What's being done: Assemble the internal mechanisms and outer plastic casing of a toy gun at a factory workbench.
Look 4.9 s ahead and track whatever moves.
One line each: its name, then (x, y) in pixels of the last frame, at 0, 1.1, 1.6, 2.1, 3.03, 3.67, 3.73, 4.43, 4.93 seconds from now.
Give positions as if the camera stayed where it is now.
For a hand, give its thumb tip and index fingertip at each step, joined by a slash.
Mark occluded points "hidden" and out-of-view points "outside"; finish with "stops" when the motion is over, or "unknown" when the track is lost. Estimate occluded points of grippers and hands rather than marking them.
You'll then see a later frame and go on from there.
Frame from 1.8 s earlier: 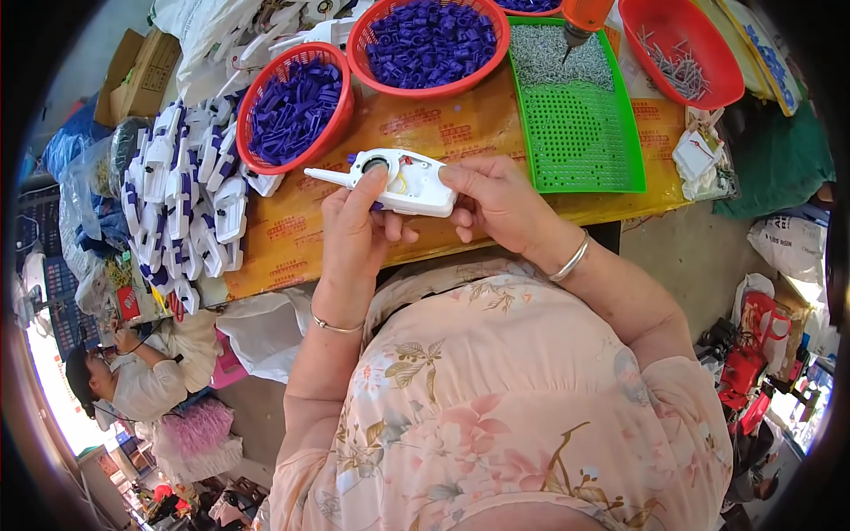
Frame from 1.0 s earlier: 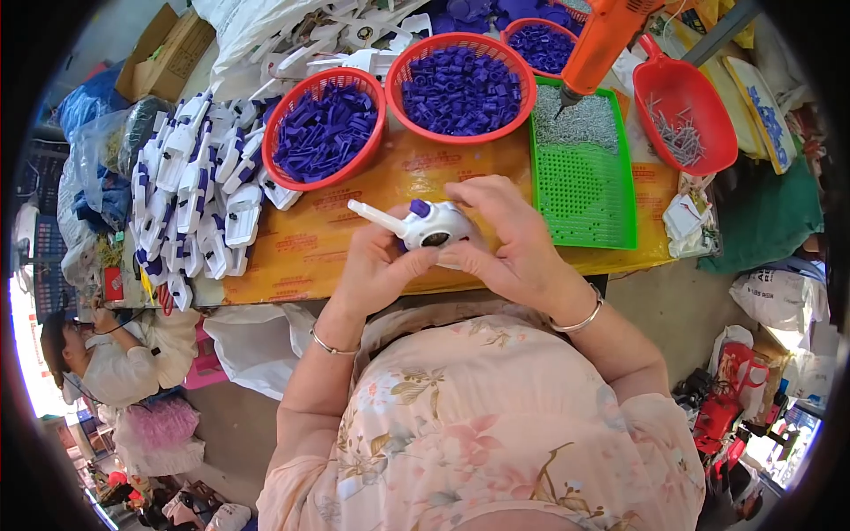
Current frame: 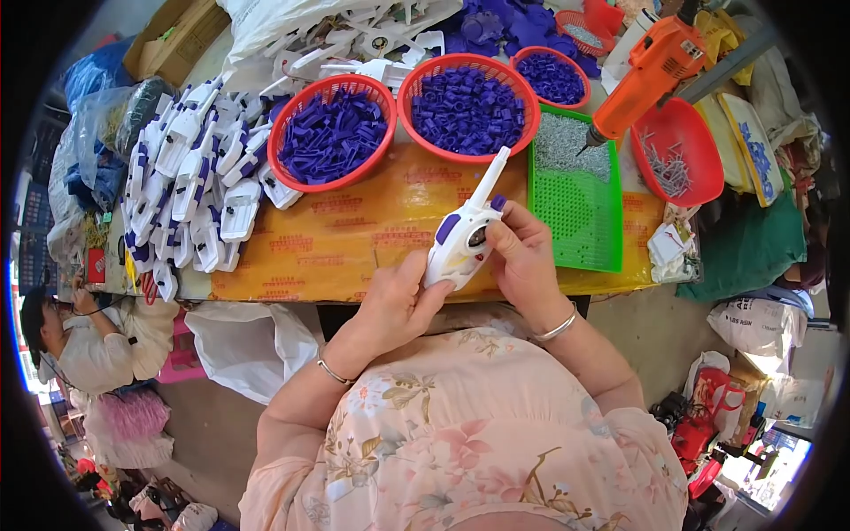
white toy body with antenna and purple buttons: (464, 242) (438, 286) (445, 303) (446, 306) (454, 321) (451, 333) (451, 337) (333, 249) (415, 238)
small purple tip cap: hidden hidden hidden hidden (475, 216) (463, 252) (464, 257) (272, 157) (370, 157)
left hand: (450, 289)/(433, 272) (439, 203)/(443, 211) (458, 221)/(458, 232) (461, 226)/(462, 235) (476, 243)/(480, 241) (471, 262)/(468, 263) (471, 264)/(467, 263) (322, 247)/(334, 210) (394, 220)/(414, 197)
right hand: (488, 224)/(482, 216) (585, 157)/(590, 143) (538, 92)/(541, 80) (534, 95)/(535, 91) (485, 211)/(473, 202) (468, 245)/(461, 247) (470, 249)/(460, 248) (494, 236)/(489, 210) (456, 70)/(455, 58)

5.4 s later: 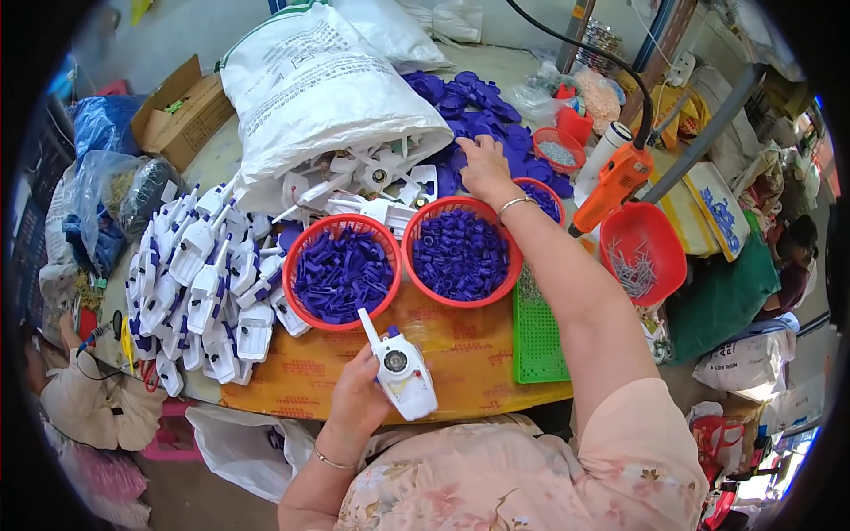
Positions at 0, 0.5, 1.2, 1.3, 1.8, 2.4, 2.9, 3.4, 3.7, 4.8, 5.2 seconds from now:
white toy body with antenna and purple buttons: (402, 373) (395, 361) (410, 347) (407, 351) (404, 353) (401, 372) (433, 351) (440, 358) (442, 355) (301, 303) (153, 228)
small purple tip cap: (360, 305) (342, 293) (348, 298) (351, 306) (347, 315) (306, 372) (459, 280) (490, 279) (488, 290) (312, 223) hidden
rounded purple cover plate: hidden (435, 165) (433, 360) (427, 365) (420, 367) (415, 385) (430, 367) (452, 353) (454, 349) (302, 315) hidden
left hand: (374, 354)/(401, 340) (356, 339)/(388, 323) (382, 340)/(388, 307) (387, 344)/(390, 309) (416, 360)/(399, 317) (409, 400)/(394, 342) (440, 395)/(420, 346) (437, 400)/(424, 354) (432, 402)/(426, 362) (308, 348)/(295, 315) (157, 252)/(150, 219)
right hand: (470, 166)/(463, 146) (450, 163)/(461, 157) (429, 377)/(427, 336) (426, 380)/(422, 340) (417, 385)/(418, 340) (432, 391)/(432, 356) (447, 371)/(446, 338) (470, 339)/(451, 323) (477, 324)/(453, 318) (457, 375)/(451, 348) (448, 375)/(447, 369)

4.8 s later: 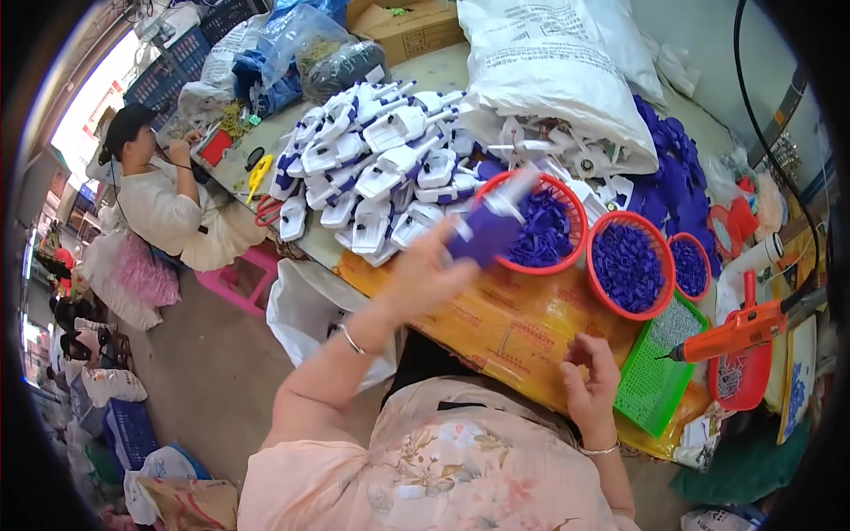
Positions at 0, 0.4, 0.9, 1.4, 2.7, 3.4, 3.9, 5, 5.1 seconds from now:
white toy body with antenna and purple buttons: (491, 222) (359, 91) hidden hidden hidden hidden hidden hidden hidden
white rear casing half: hidden hidden hidden hidden hidden hidden (655, 133) (515, 322) (514, 322)
white front casing half with speaker: hidden hidden hidden hidden hidden hidden (643, 173) (553, 411) (552, 411)
left hand: (472, 263)/(478, 229) (352, 112)/(359, 82) (447, 198)/(468, 165) (486, 288)/(490, 284) (534, 102)/(539, 93) (599, 136)/(601, 128) (613, 90)/(624, 80) (486, 324)/(498, 308) (487, 324)/(499, 308)
right hand: (569, 364)/(580, 337) (555, 362)/(559, 356) (561, 355)/(564, 349) (513, 366)/(505, 352) (534, 363)/(544, 357) (531, 364)/(542, 360) (548, 362)/(559, 351) (556, 357)/(562, 346) (555, 356)/(559, 343)

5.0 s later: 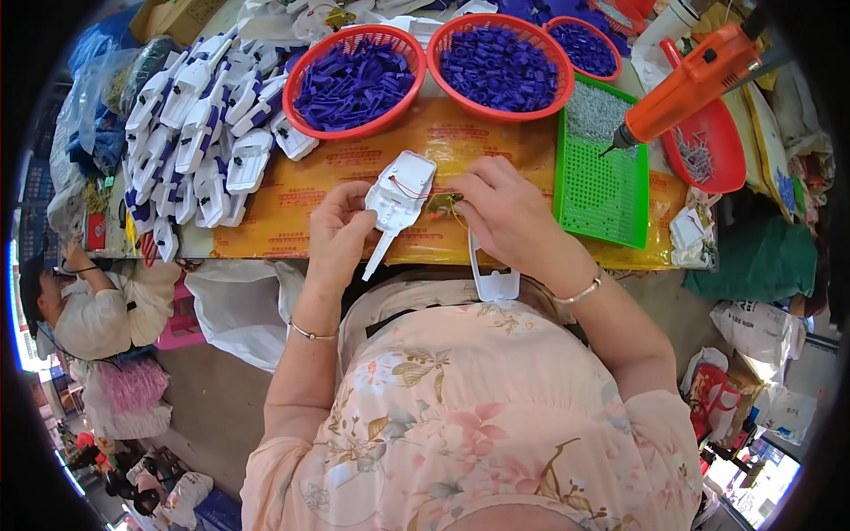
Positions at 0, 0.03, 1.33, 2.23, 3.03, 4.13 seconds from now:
white rear casing half: (401, 194) (401, 194) (445, 175) (450, 183) (463, 203) (430, 209)
white front casing half with speaker: (494, 271) (494, 271) (418, 253) (434, 258) (447, 243) (455, 249)
small green circuit board with wires: (442, 203) (442, 202) (441, 186) (455, 209) (474, 195) (476, 211)
left hand: (369, 213)/(375, 189) (370, 213)/(376, 189) (432, 193)/(432, 141) (428, 171)/(447, 146) (442, 191)/(465, 171) (415, 196)/(423, 172)
right hand: (464, 208)/(461, 192) (463, 207)/(457, 191) (484, 201)/(482, 172) (472, 200)/(474, 187) (493, 186)/(490, 182) (504, 229)/(501, 211)

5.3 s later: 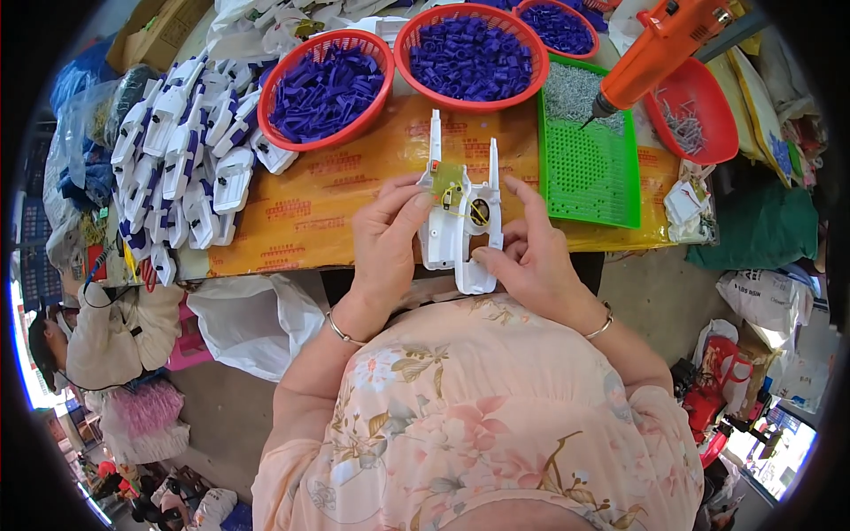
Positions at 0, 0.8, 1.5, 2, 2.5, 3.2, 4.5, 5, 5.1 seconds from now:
white rear casing half: (440, 223) (426, 233) (437, 244) (454, 251) (455, 247) (459, 246) (423, 238) (419, 230) (420, 231)
white front casing half with speaker: (478, 232) (505, 187) (494, 206) (494, 186) (486, 179) (470, 181) (442, 181) (475, 169) (474, 165)
small green circuit board with wires: (448, 185) (427, 194) (463, 201) (458, 200) (461, 209) (461, 213) (419, 194) (407, 185) (409, 187)
left hand: (428, 200)/(440, 189) (403, 204)/(419, 192) (436, 222)/(434, 181) (462, 230)/(461, 204) (462, 231)/(469, 209) (453, 233)/(467, 198) (412, 212)/(421, 180) (405, 203)/(412, 179) (406, 206)/(413, 182)
right hand: (486, 252)/(508, 189) (524, 196)/(531, 158) (476, 192)/(479, 183) (477, 187)/(482, 182) (483, 201)/(490, 193) (478, 206)/(487, 200) (481, 200)/(475, 178) (511, 198)/(506, 160) (512, 199)/(508, 155)

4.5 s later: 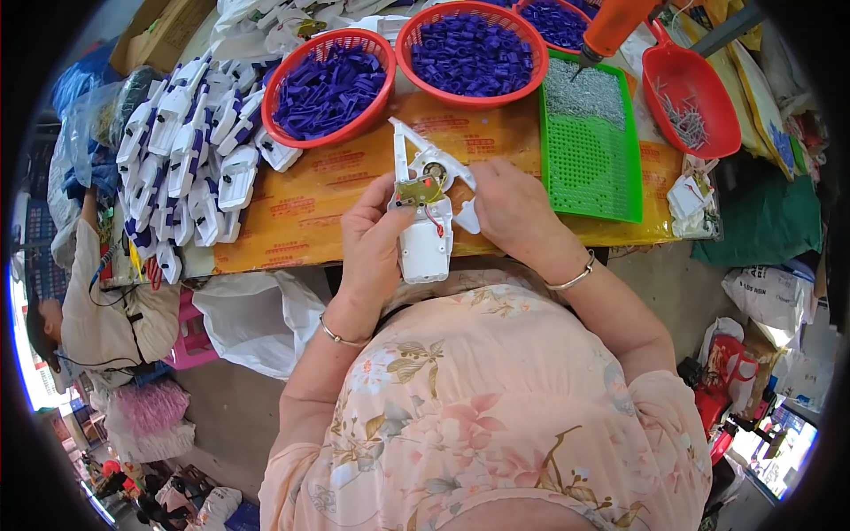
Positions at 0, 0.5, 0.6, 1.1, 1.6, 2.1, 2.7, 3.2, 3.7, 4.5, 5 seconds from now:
white rear casing half: (424, 234) (420, 226) (422, 228) (429, 234) (437, 256) (445, 253) (457, 254) (456, 245) (451, 248) (460, 243) (460, 251)
white front casing half with speaker: (442, 178) (474, 165) (472, 160) (474, 164) (466, 190) stops
small green circuit board with wires: (420, 191) (408, 182) (410, 185) (420, 185) (446, 206) (458, 205) (466, 214) (468, 216) (461, 215) (468, 207) (468, 225)
left hand: (412, 209)/(421, 177) (406, 201)/(413, 177) (408, 203)/(414, 180) (417, 197)/(427, 180) (442, 214)/(455, 200) (449, 246)/(461, 213) (459, 255)/(470, 212) (458, 242)/(468, 202) (445, 225)/(463, 203) (448, 233)/(466, 200) (452, 220)/(470, 203)
right hand: (482, 197)/(475, 174) (511, 193)/(504, 155) (512, 193)/(506, 150) (504, 197)/(502, 155) (495, 188)/(489, 160) (480, 196)/(482, 188) (492, 208)/(493, 199) (492, 215)/(492, 201) (486, 212)/(487, 202) (492, 205)/(497, 200) (493, 215)/(498, 206)

